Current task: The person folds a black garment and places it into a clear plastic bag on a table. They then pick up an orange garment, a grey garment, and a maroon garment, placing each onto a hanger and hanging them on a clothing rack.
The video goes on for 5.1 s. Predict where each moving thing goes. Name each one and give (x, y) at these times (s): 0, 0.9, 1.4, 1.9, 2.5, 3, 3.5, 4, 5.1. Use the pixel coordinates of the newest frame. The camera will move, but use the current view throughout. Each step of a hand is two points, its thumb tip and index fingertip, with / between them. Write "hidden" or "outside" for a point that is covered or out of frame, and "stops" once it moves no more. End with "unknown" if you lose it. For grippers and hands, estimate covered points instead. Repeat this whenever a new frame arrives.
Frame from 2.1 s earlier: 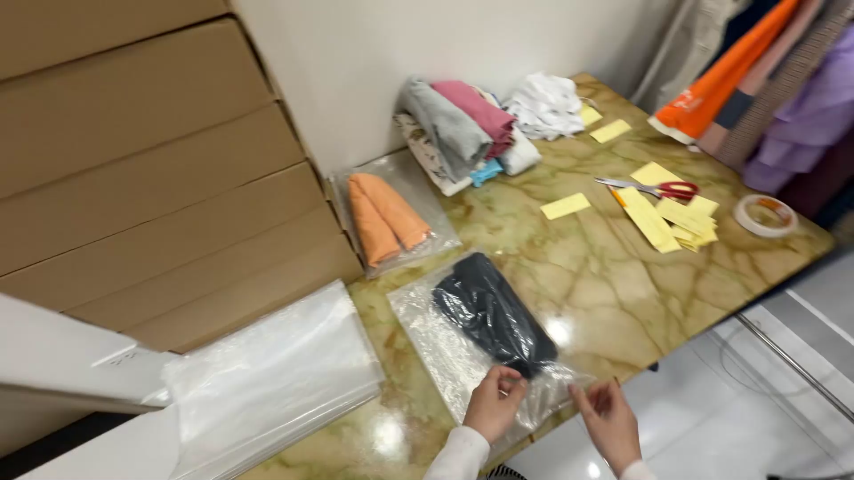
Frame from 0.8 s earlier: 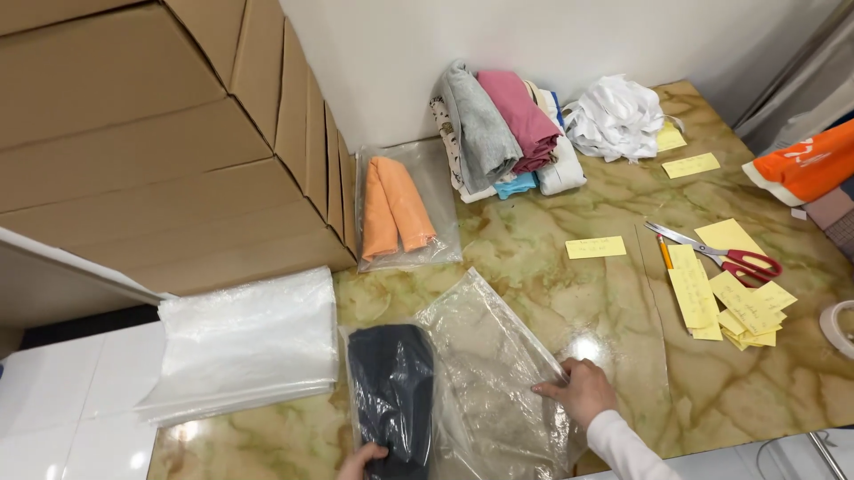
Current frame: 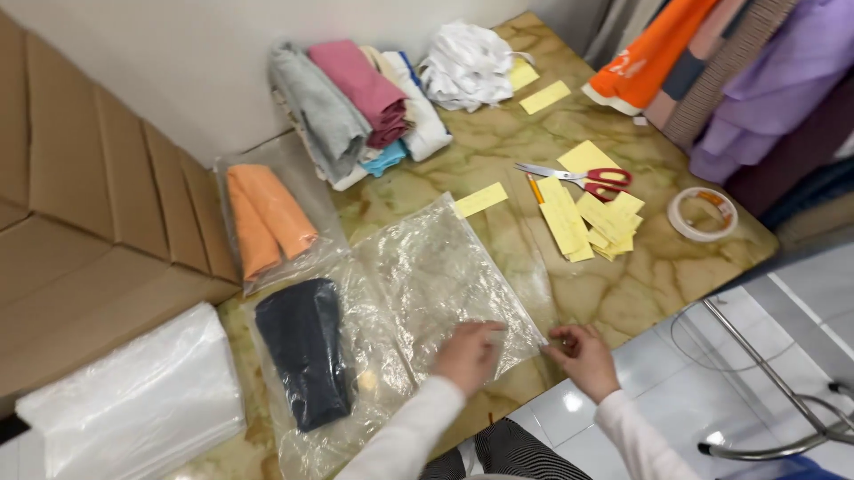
black folded garment: (304, 352) (304, 352) (304, 352) (304, 352) (304, 352) (304, 352) (304, 350) (389, 332) (409, 253)
clear plastic zip bag: (390, 327) (395, 315) (403, 334) (394, 329) (386, 351) (383, 375) (384, 348) (409, 332) (346, 300)
left hand: (489, 351)/(503, 331) (540, 333)/(540, 332) (410, 216)/(410, 214) (531, 305)/(516, 315) (513, 335)/(507, 338) (448, 362)/(454, 364) (307, 396)/(296, 383) (336, 376)/(298, 378) (366, 239)/(386, 227)
right hand: (545, 347)/(551, 337) (553, 348)/(557, 345) (559, 349)/(561, 346) (549, 363)/(550, 359) (515, 304)/(509, 297) (399, 358)/(377, 355) (307, 382)/(318, 360) (414, 336)/(409, 326) (435, 252)/(423, 234)

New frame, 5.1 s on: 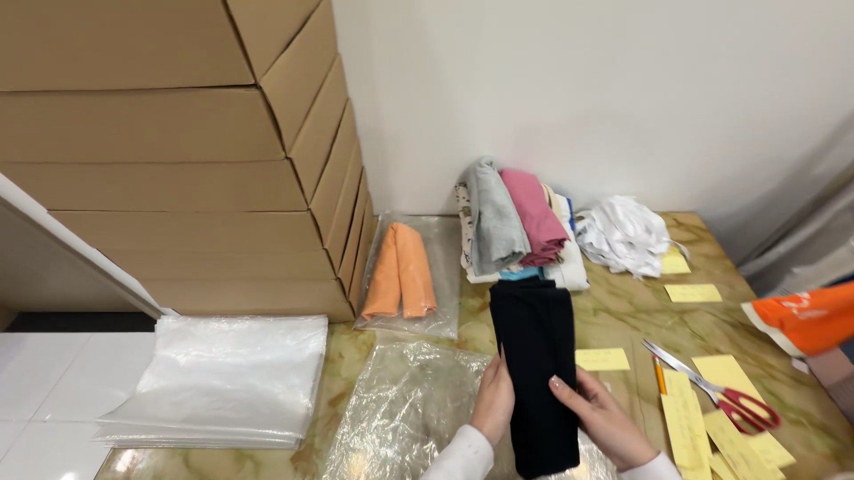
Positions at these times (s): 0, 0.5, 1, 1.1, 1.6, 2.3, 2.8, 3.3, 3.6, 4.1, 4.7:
black folded garment: (536, 373) (549, 210) (517, 204) (516, 196) stops
clear plastic zip bag: (434, 416) (434, 416) (434, 416) (434, 416) (461, 450) outside (466, 442) (474, 438) (464, 443) (487, 446) (484, 446)
left hand: (508, 341)/(518, 337) (460, 341)/(474, 344) (403, 414)/(411, 408) (399, 422)/(395, 412) outside/(440, 461) outside (444, 400)/(441, 367) (403, 393)/(388, 364) (543, 366)/(543, 359) (578, 355)/(576, 354) (555, 316)/(552, 323)
right hand: (554, 384)/(544, 360) (568, 209)/(569, 197) (543, 208)/(553, 199) (558, 237)/(569, 218) outside outside (486, 404)/(485, 373) (573, 405)/(600, 377) (582, 414)/(593, 414) (586, 352)/(579, 356) outside

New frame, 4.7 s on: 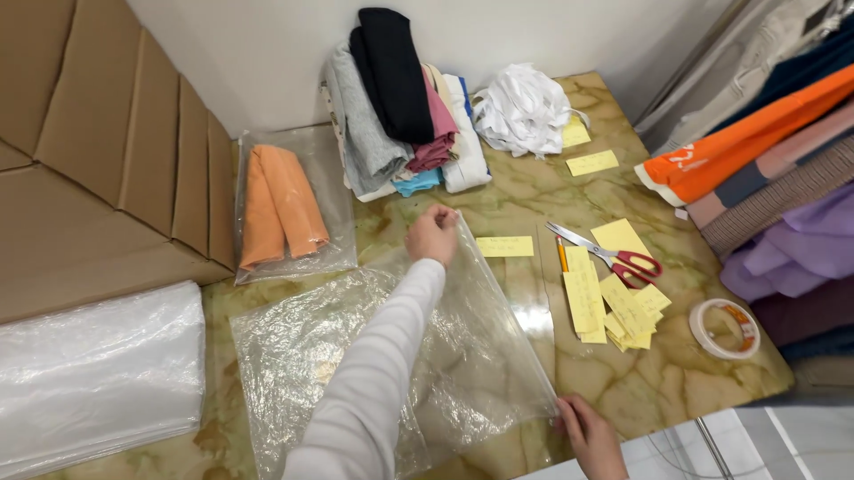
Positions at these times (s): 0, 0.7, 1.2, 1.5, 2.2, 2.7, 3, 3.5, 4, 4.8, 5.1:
clear plastic zip bag: (398, 360) (409, 368) (411, 376) (435, 383) (456, 364) (457, 362) (463, 364) (468, 370) (469, 358) (217, 402) (76, 399)
left hand: (457, 211)/(455, 219) outside (267, 471)/outside (311, 433)/(294, 398) (445, 348)/(426, 309) (446, 349)/(429, 309) (413, 321)/(403, 286) (399, 288)/(390, 290) (409, 298)/(392, 295) (72, 474)/(84, 452) outside
right hand: (560, 404)/(555, 412) (471, 425)/(465, 406) outside/(312, 474) (482, 456)/(462, 423) (536, 394)/(538, 415) (438, 399)/(454, 356) (455, 422)/(467, 379) (531, 432)/(541, 438) (541, 404)/(555, 404) (315, 342)/(318, 328) (177, 356)/(181, 345)

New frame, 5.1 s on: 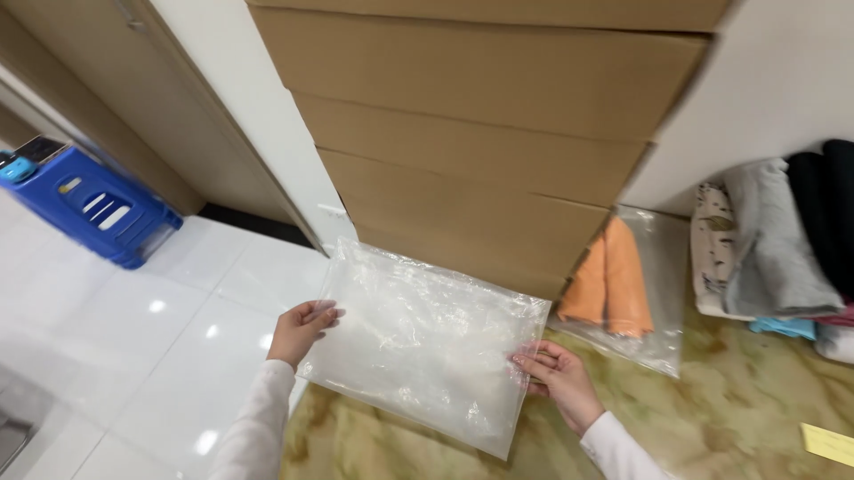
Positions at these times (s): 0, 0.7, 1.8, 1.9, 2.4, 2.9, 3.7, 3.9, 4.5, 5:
clear plastic zip bag: (424, 344) (414, 328) stops
orange folded garment: (611, 283) (611, 283) (600, 273) (600, 271) (646, 464) outside outside (580, 468) outside outside
clear plastic zip bag: (630, 289) (630, 289) (620, 275) (620, 274) (662, 461) outside outside outside outside outside
left hand: (332, 311)/(333, 305) (416, 327)/(401, 279) (527, 429)/(536, 426) (529, 428)/(537, 426) (578, 452)/(571, 474) outside/(612, 452) (545, 420)/(568, 429) (511, 386)/(530, 376) outside outside
right hand: (519, 360)/(521, 352) (421, 335)/(426, 298) (638, 340)/(650, 351) (635, 341)/(644, 353) outside outside outside outside outside outside

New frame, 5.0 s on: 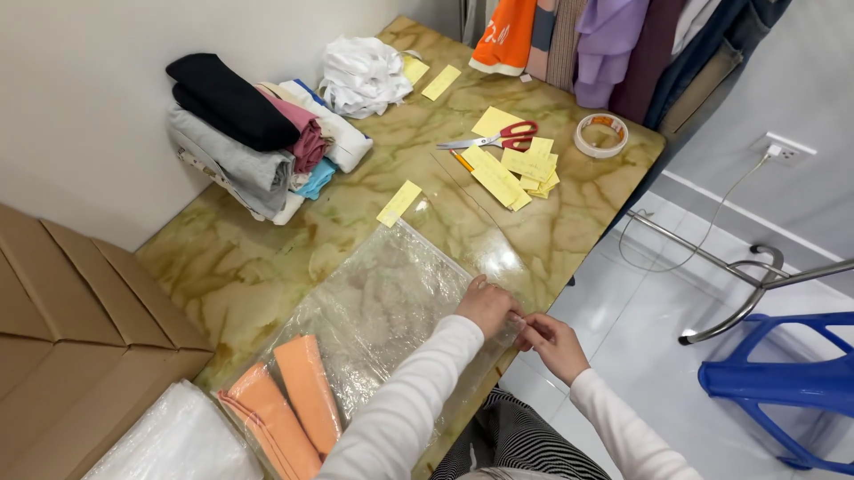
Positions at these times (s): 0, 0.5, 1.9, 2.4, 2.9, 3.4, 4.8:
orange folded garment: (287, 407) (287, 407) (287, 407) (287, 407) (275, 414) (262, 435) (504, 291)
clear plastic zip bag: (374, 347) (400, 353) (370, 366) (370, 363) (386, 341) (356, 350) (331, 336)
left hand: (514, 316)/(519, 315) (380, 247)/(388, 240) (458, 294)/(454, 304) (436, 287)/(439, 294) (290, 423)/(267, 452) (269, 436)/(281, 450) (208, 418)/(205, 426)
right hand: (517, 325)/(514, 331) (522, 334)/(525, 345) (436, 276)/(444, 277) (434, 294)/(422, 296) (336, 377)/(336, 372) (306, 410)/(310, 399) (508, 298)/(496, 260)

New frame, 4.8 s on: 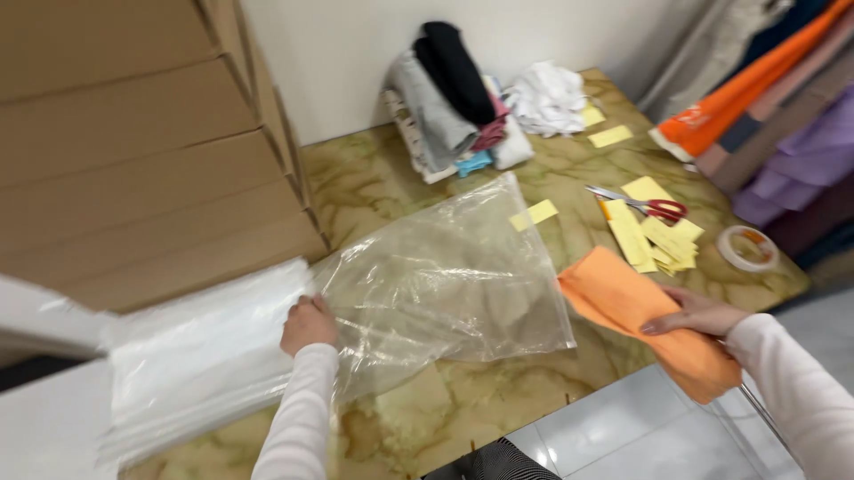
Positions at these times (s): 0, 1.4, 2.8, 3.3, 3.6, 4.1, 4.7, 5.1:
orange folded garment: (647, 320) (552, 117) (484, 79) stops
clear plastic zip bag: (440, 287) (437, 203) (437, 203) (437, 203) (437, 203) (456, 303) (499, 336) (485, 336)
left hand: (319, 295)/(308, 302) (507, 100)/(486, 85) (480, 91)/(427, 75) (450, 215)/(410, 203) (387, 345)/(359, 334) (344, 396)/(360, 412) (401, 439)/(404, 453) (402, 440)/(406, 447)
right hand: (644, 329)/(631, 296) (554, 100)/(546, 101) (492, 48)/(491, 25) (522, 97)/(528, 77) (559, 279)/(557, 280) (562, 317)/(569, 334) (612, 317)/(625, 293) (401, 269)/(396, 265)

